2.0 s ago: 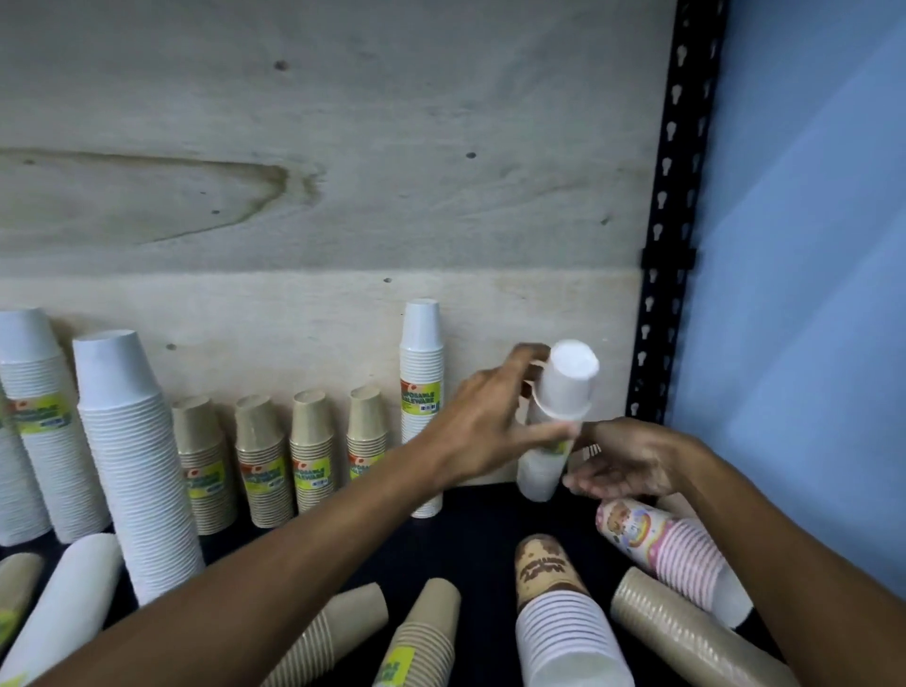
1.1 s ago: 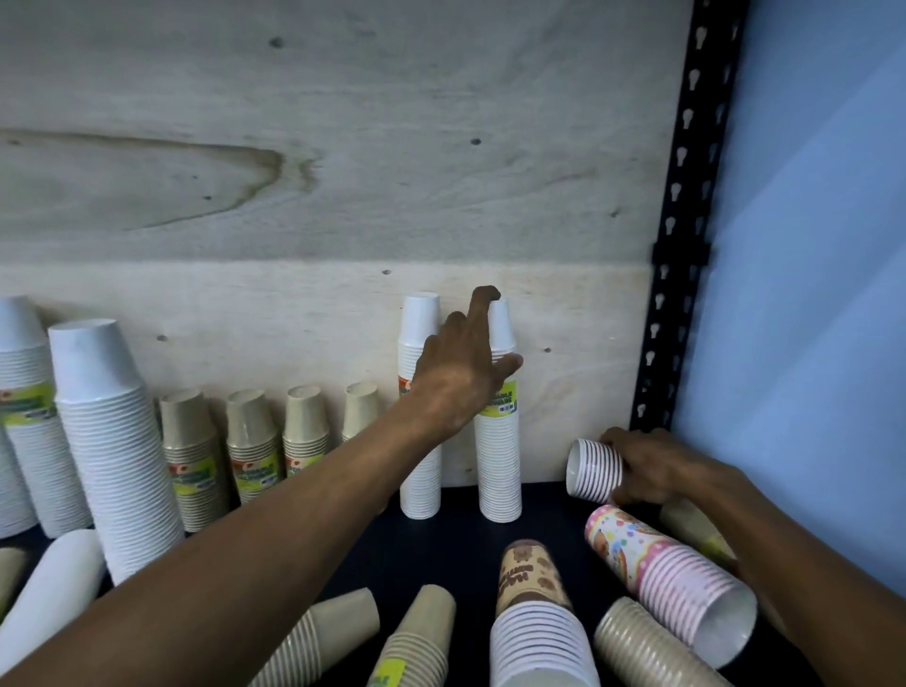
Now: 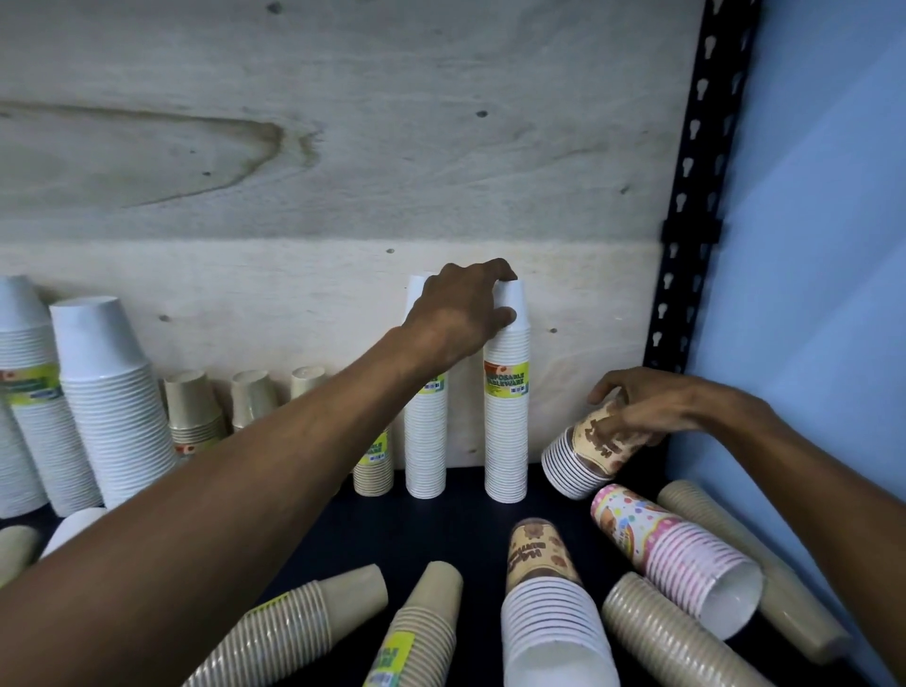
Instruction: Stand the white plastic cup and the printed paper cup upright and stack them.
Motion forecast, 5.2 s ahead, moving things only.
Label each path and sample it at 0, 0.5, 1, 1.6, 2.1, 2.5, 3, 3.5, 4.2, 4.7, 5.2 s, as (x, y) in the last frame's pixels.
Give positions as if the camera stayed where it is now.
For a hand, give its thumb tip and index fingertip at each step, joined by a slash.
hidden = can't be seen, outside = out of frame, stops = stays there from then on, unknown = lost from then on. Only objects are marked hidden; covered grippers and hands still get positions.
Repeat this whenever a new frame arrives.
brown printed paper cup stack: (592, 448) (578, 436) (576, 438) (573, 431) stops
brown paper cup stack: (757, 567) (757, 567) (757, 567) (767, 574) (735, 503) (726, 477) (726, 475) (732, 472) (723, 470) (724, 473) (746, 485)
pink printed paper cup stack: (675, 555) (675, 555) (675, 555) (675, 555) (692, 563) (683, 566) (683, 568) (673, 557) (621, 486) stops
left hand: (513, 306)/(513, 272) (514, 303)/(516, 266) (524, 320)/(511, 254) (648, 454)/(630, 418) (674, 542)/(682, 506) (654, 551)/(669, 515) (674, 509)/(655, 510) (700, 516)/(615, 452) (652, 505)/(627, 409) (649, 509)/(634, 419) (632, 482)/(595, 395)
right hand: (595, 438)/(590, 407) (566, 427)/(580, 387) (580, 416)/(614, 390) (699, 534)/(738, 537) (672, 472)/(715, 479) (693, 463)/(712, 469) (687, 471)/(712, 450) (685, 456)/(714, 433) (669, 445)/(704, 418) (664, 430)/(695, 412) (677, 385)/(708, 361)

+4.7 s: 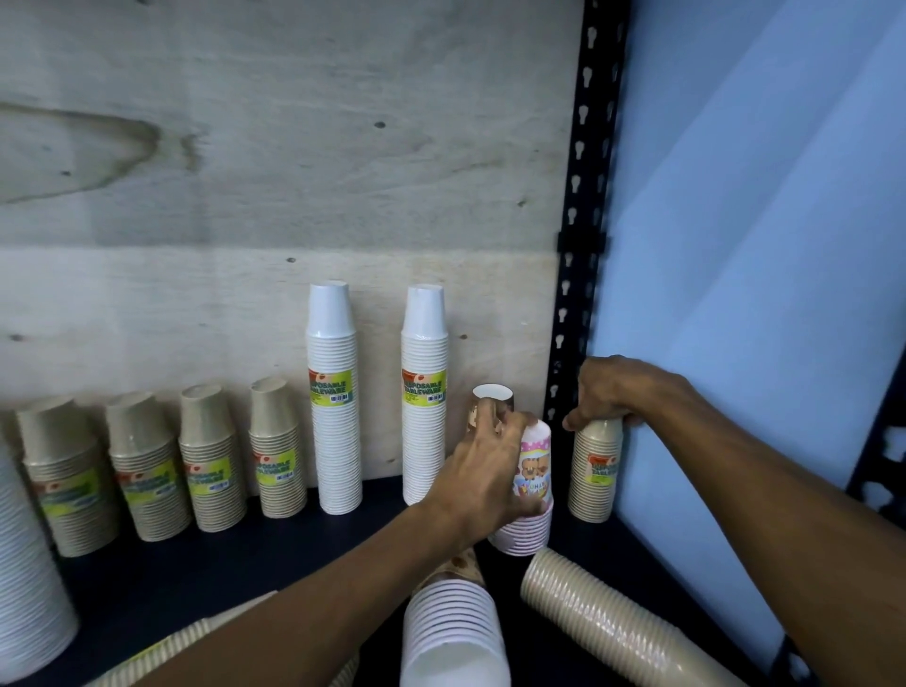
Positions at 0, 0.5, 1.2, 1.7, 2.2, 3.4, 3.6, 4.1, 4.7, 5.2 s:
brown paper cup stack: (596, 463) (607, 471) (671, 630) stops
brown printed paper cup stack: (453, 618) (453, 618) (455, 632) (449, 606) (429, 529) (420, 533) (421, 536) (404, 552) (430, 531) (434, 520)
brown paper cup stack: (628, 626) (628, 626) (628, 626) (627, 636) (620, 645) (555, 554) (555, 555) (557, 583) (610, 533) (624, 517)
left hand: (549, 501)/(534, 418) (529, 479)/(496, 398) (510, 571)/(446, 518) (495, 567)/(435, 506) (467, 537)/(430, 476) (460, 548)/(407, 467) (459, 561)/(405, 472) (452, 536)/(404, 470) (463, 518)/(420, 448) (466, 509)/(425, 441)
right hand: (564, 426)/(591, 407) (571, 384)/(599, 361) (582, 617)/(586, 548) (572, 647)/(568, 553) (566, 583)/(550, 570) (555, 502)/(530, 556) (559, 495)/(533, 563) (516, 457)/(578, 475) (617, 457)/(589, 436) (626, 447)/(601, 420)

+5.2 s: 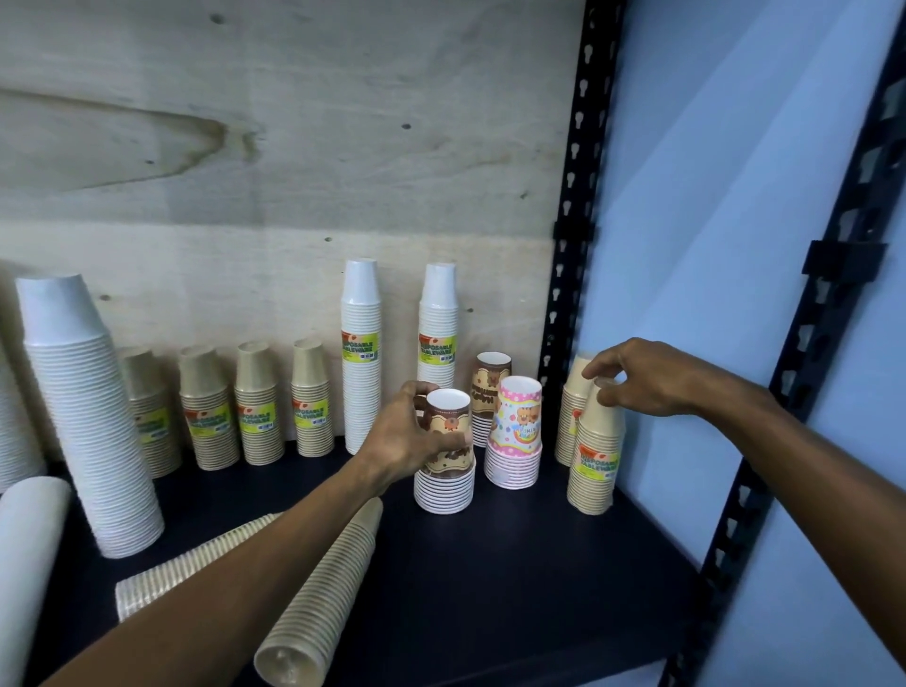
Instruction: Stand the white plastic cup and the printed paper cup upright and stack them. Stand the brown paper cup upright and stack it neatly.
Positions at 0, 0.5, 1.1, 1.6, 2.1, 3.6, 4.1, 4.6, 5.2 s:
brown paper cup stack: (596, 449) (566, 467) stops
brown paper cup stack: (201, 558) (201, 558) (164, 609) (171, 508) (199, 460) (202, 472) (232, 463) (264, 453) (186, 468)
brown paper cup stack: (323, 592) (323, 592) (308, 598) (337, 524) (330, 450) (327, 457) (341, 451) (356, 443) (313, 449)
left hand: (472, 442)/(438, 391) (405, 431)/(375, 410) (258, 588)/(260, 508) (280, 481)/(245, 446) (303, 471)/(256, 422) (261, 528)/(219, 423) (283, 519)/(246, 424) (301, 517)/(268, 427) (88, 493)/(6, 515)
right hand: (600, 396)/(583, 376) (510, 360)/(511, 361) (321, 513)/(377, 518) (346, 461)/(347, 467) (347, 416)/(352, 382) (312, 506)/(347, 424) (333, 501)/(360, 429) (344, 500)/(387, 427) (193, 564)/(225, 537)

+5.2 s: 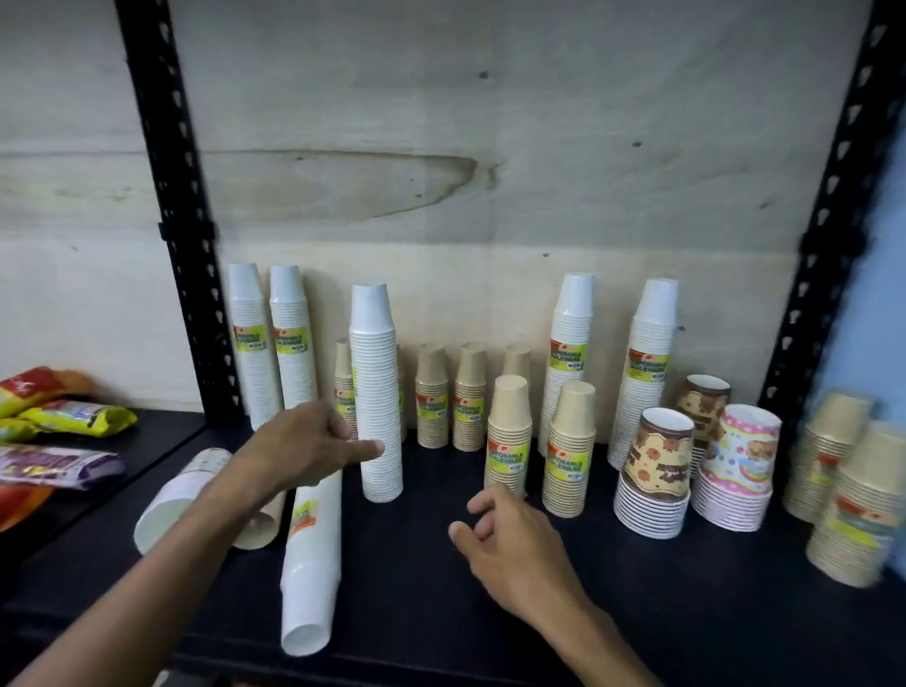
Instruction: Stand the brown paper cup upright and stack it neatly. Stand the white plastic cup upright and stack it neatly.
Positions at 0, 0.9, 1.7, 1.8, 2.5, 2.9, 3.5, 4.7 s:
tall white plastic cup stack: (377, 392) (437, 394) (439, 398) (422, 403) stops
tall white plastic cup stack: (313, 545) (313, 545) (296, 542) (307, 535) (336, 442) (329, 397) (351, 387) (372, 387)
left hand: (388, 447)/(341, 451) (424, 412)/(406, 382) (332, 482)/(315, 445) (340, 480)/(320, 439) (335, 427)/(350, 433) (343, 463)/(349, 424) (387, 445)/(366, 415) (396, 452)/(386, 413)
right hand: (449, 520)/(466, 505) (423, 479)/(452, 452) (439, 496)/(475, 467) (431, 503)/(465, 480) (350, 450)/(373, 411) (337, 331)/(375, 328) (344, 306)/(381, 296) (367, 303)/(382, 281)

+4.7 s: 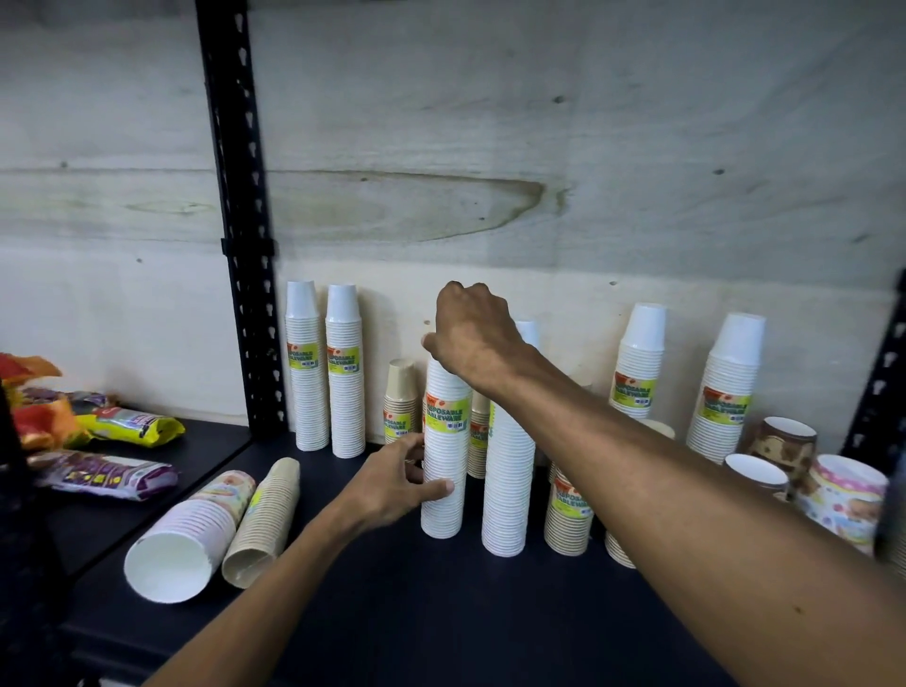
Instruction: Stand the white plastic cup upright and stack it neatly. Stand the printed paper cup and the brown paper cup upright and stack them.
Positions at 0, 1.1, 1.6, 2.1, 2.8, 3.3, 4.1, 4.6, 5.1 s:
tall white plastic cup stack: (510, 446) (513, 435) (523, 428) stops
pink printed paper cup stack: (190, 535) (190, 535) (190, 535) (190, 535) (190, 535) (184, 535) (238, 463) (236, 468) (238, 474)
brown paper cup stack: (263, 523) (263, 523) (263, 523) (263, 523) (263, 523) (257, 521) (324, 473) (328, 460) (354, 455)
left hand: (455, 487)/(441, 441) (438, 477)/(428, 436) (460, 480)/(447, 438) (453, 486)/(433, 425) (280, 444)/(258, 420) (244, 475)/(202, 498) (262, 423)/(258, 385) (281, 435)/(261, 421) (266, 451)/(244, 415)
right hand: (435, 330)/(450, 307) (486, 327)/(509, 311) (505, 335)/(510, 311) (503, 319)/(523, 309) (343, 353)/(354, 336) (287, 442)/(312, 461) (338, 431)/(352, 409) (319, 422)/(331, 391) (346, 426)/(349, 391)

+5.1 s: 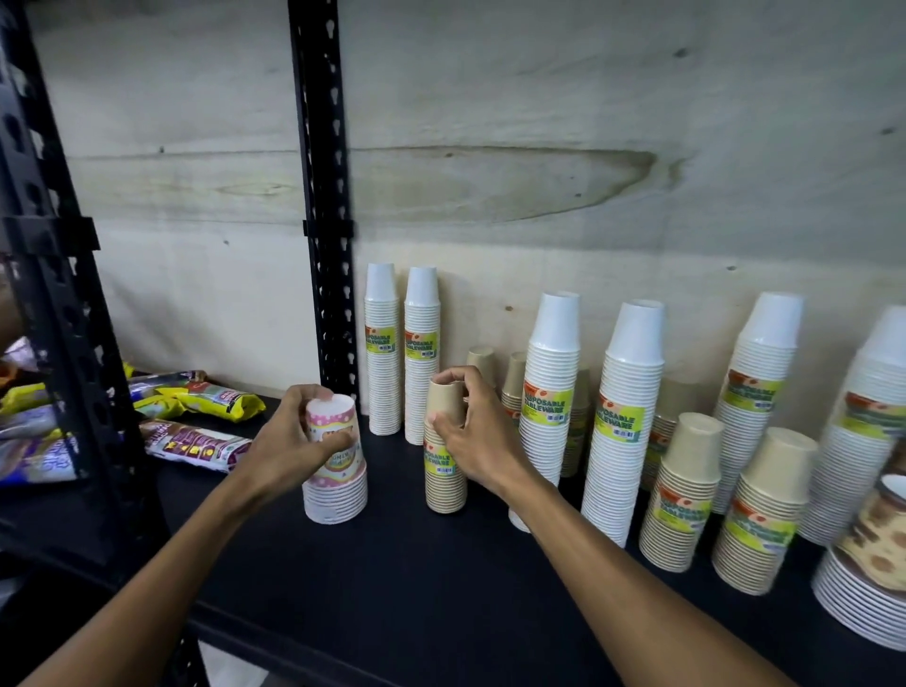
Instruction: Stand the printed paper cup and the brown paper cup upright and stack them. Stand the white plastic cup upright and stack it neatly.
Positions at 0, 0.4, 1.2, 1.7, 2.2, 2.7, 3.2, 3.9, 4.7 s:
pink printed paper cup stack: (334, 459) (345, 457) (351, 456) (355, 459) (357, 457) (352, 455) (435, 490) (539, 541) (535, 538)
brown paper cup stack: (444, 446) (451, 445) (451, 446) (452, 446) (453, 445) (450, 440) (520, 499) (648, 553) (649, 554)
left hand: (350, 435)/(330, 397) (349, 431)/(332, 386) (374, 451)/(330, 387) (377, 411)/(329, 359) (386, 427)/(325, 378) (378, 455)/(323, 404) (464, 501)/(409, 431) (585, 556)/(517, 452) (584, 355)/(525, 309)
right hand: (430, 414)/(435, 378) (434, 416)/(461, 358) (432, 424)/(474, 371) (446, 468)/(495, 413) (461, 510)/(489, 480) (431, 474)/(466, 450) (491, 541)/(523, 512) (611, 603)/(647, 564) (607, 350)/(652, 321)

